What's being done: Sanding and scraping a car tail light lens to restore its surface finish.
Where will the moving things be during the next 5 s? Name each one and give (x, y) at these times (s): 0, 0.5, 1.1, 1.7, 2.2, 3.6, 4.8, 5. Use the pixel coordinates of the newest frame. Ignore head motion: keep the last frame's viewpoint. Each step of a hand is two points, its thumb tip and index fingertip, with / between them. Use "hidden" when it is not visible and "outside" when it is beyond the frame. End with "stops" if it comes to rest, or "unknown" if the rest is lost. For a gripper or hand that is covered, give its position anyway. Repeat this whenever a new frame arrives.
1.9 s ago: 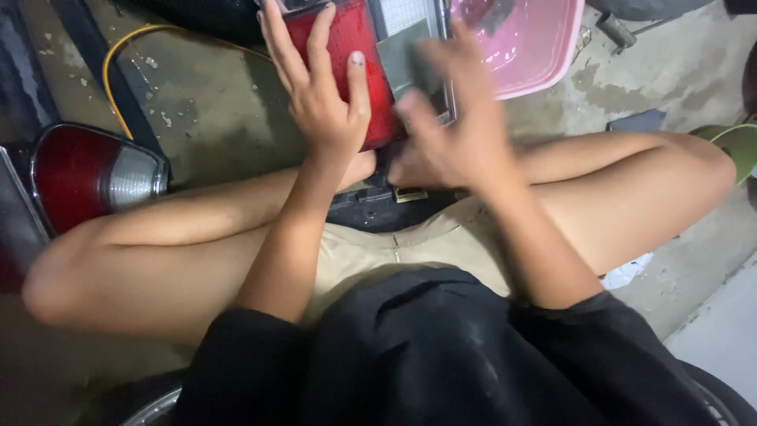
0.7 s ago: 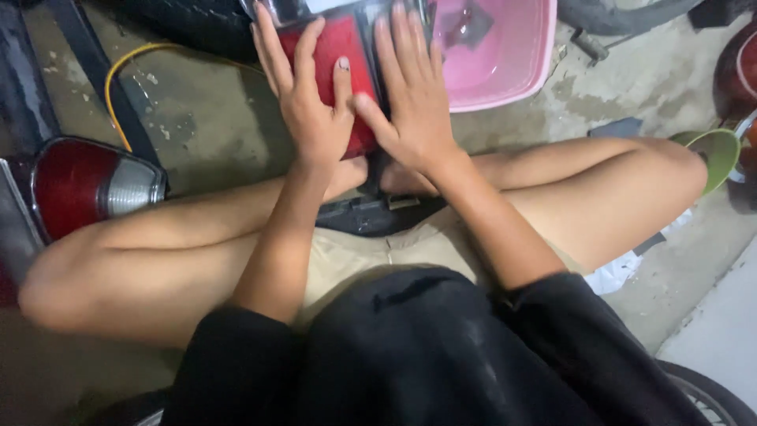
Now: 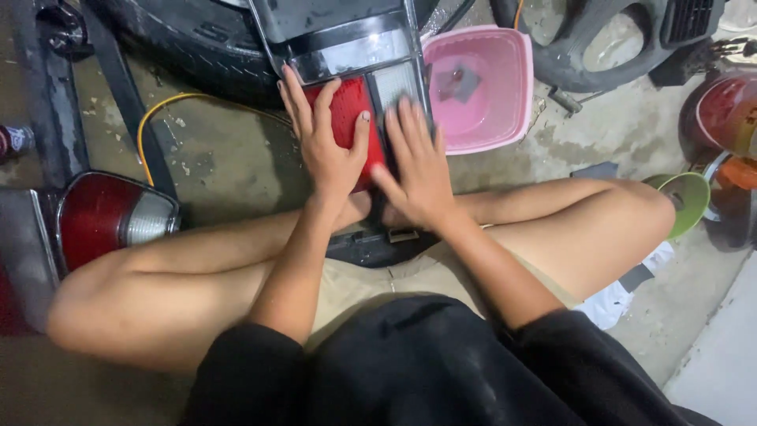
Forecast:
dark grey sandpaper piece: (403, 109) (407, 87) (409, 131) (398, 110) (396, 88) (408, 106) (479, 111) (476, 107)
green-handled metal scraper: hidden hidden hidden hidden hidden hidden (218, 104) (230, 113)
left hand: (366, 113)/(339, 80) (367, 113)/(342, 78) (368, 114)/(341, 82) (366, 114)/(341, 81) (374, 112)/(349, 75) (152, 32)/(141, 11) (199, 121)/(188, 101) (217, 131)/(201, 115)
right hand: (373, 169)/(390, 112) (374, 138)/(390, 82) (380, 188)/(395, 133) (369, 168)/(382, 115) (369, 141)/(382, 88) (411, 136)/(418, 101) (485, 113)/(495, 93) (486, 113)/(483, 101)

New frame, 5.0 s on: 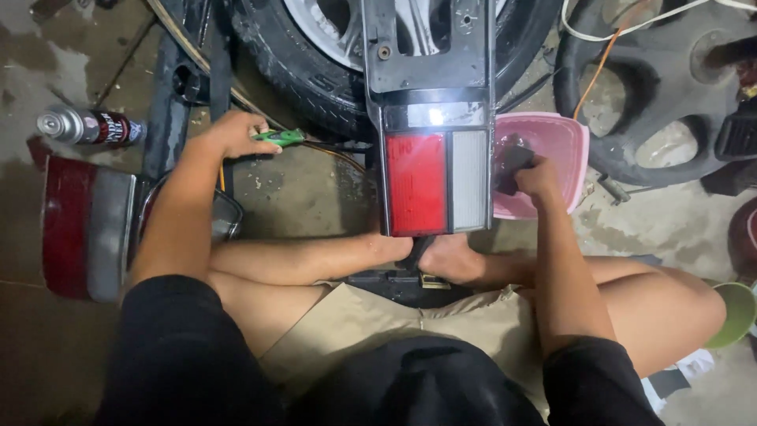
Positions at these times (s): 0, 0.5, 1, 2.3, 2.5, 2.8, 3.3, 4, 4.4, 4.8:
dark grey sandpaper piece: (512, 169) (499, 174) (513, 168) (270, 127) (264, 127) (279, 99) (277, 108) (277, 137) (291, 117) (306, 106)
green-handled metal scraper: (290, 138) (307, 144) (257, 160) (279, 182) (280, 184) (286, 190) (283, 185) (280, 196) (289, 187) (301, 181)
left hand: (275, 152)/(263, 136) (309, 145)/(289, 160) (255, 188)/(250, 190) (293, 201)/(274, 178) (293, 202)/(274, 179) (294, 212)/(281, 190) (292, 209)/(275, 187) (286, 217)/(275, 194) (302, 212)/(288, 185) (308, 212)/(295, 184)
right hand: (521, 176)/(519, 164) (507, 169)/(506, 163) (510, 165)/(512, 161) (273, 122)/(258, 76) (269, 123)/(256, 76) (279, 94)/(273, 70) (280, 102)/(272, 61) (274, 138)/(271, 106) (296, 112)/(297, 64) (305, 99)/(304, 49)

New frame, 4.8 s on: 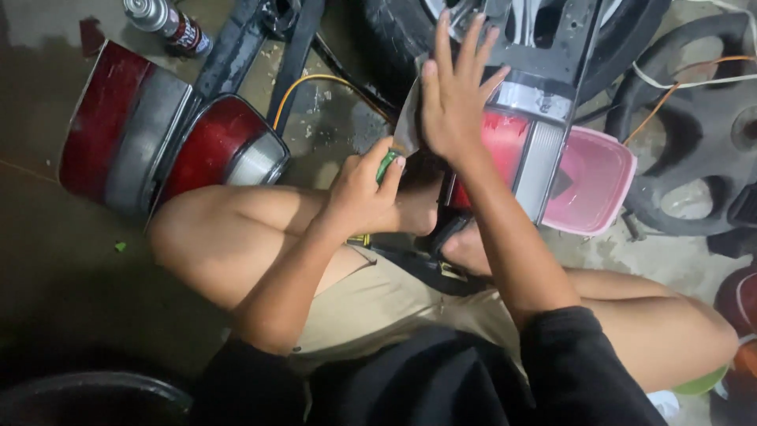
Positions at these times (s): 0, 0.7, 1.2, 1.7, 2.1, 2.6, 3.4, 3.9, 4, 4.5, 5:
dark grey sandpaper piece: (426, 71) (484, 85) (445, 90) hidden hidden hidden (529, 89) (580, 171) (569, 186) stops
green-handled metal scraper: (400, 137) (405, 131) (396, 137) (398, 140) (392, 146) (398, 147) (407, 122) (416, 135) (424, 131) (428, 123) (439, 135)
reddish-brown sandpaper piece: hidden hidden hidden hidden hidden hidden hidden hidden hidden (545, 174) (560, 166)
left hand: (398, 168)/(390, 140) (390, 167)/(382, 144) (395, 158)/(390, 133) (399, 172)/(400, 138) (398, 166)/(392, 149) (399, 170)/(402, 133) (397, 161)/(393, 133) (405, 172)/(399, 157) (411, 160)/(409, 178) (421, 150)/(416, 165) (434, 159)/(428, 168)
right hand: (429, 64)/(446, 18) (533, 44)/(487, 44) (429, 102)/(433, 73) (412, 102)/(427, 55) (394, 105)/(420, 52) (422, 78)/(442, 41) (471, 103)/(492, 54) (583, 171)/(582, 171) (561, 188)/(570, 177) (528, 187)/(551, 162) (544, 168)/(568, 166)

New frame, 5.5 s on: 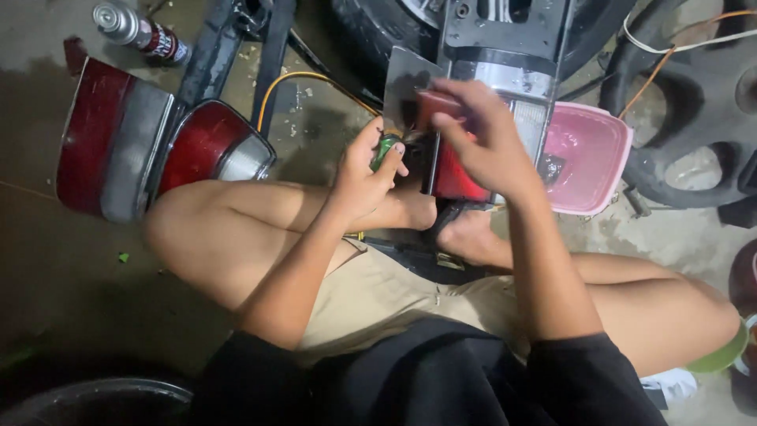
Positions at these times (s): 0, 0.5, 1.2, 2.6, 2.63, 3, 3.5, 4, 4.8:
green-handled metal scraper: (399, 118) (383, 126) (379, 126) (381, 134) (376, 130) (379, 102) (370, 98) (370, 117) (373, 128)
reddish-brown sandpaper piece: (435, 109) (378, 90) (379, 107) (371, 112) (367, 106) (375, 109) (424, 91) (372, 91) (371, 77)
left hand: (398, 154)/(393, 119) (392, 151)/(391, 115) (382, 148)/(390, 123) (390, 152)/(390, 132) (387, 148)/(382, 121) (381, 138)/(367, 107) (367, 137)/(358, 98) (376, 143)/(369, 109) (380, 149)/(370, 113)
right hand: (442, 120)/(432, 83) (393, 95)/(388, 67) (392, 121)/(391, 88) (387, 119)/(376, 100) (388, 119)/(376, 99) (392, 122)/(382, 100) (434, 103)/(426, 75) (389, 101)/(377, 84) (385, 85)/(374, 71)

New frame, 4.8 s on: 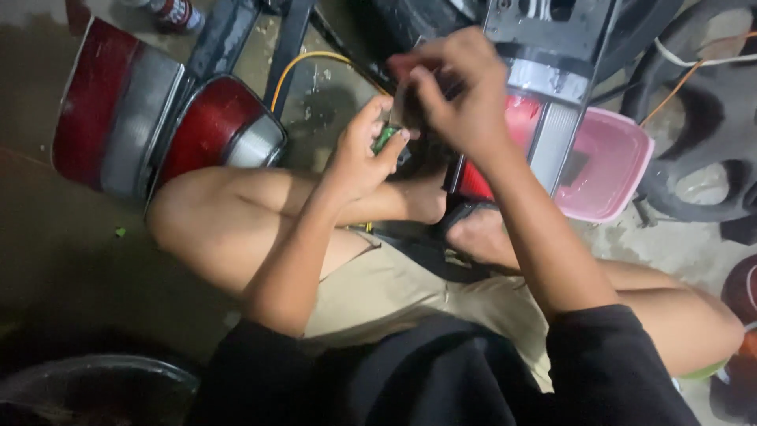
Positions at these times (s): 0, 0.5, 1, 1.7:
green-handled metal scraper: (396, 118) (396, 104) (401, 101) (413, 109)
reddish-brown sandpaper piece: (405, 65) (410, 92) (423, 64) (430, 55)
left hand: (401, 142)/(394, 103) (395, 132)/(382, 103) (405, 134)/(409, 117) (413, 136)/(415, 108)
right hand: (417, 75)/(409, 59) (427, 115)/(413, 102) (423, 105)/(419, 69) (439, 86)/(436, 61)

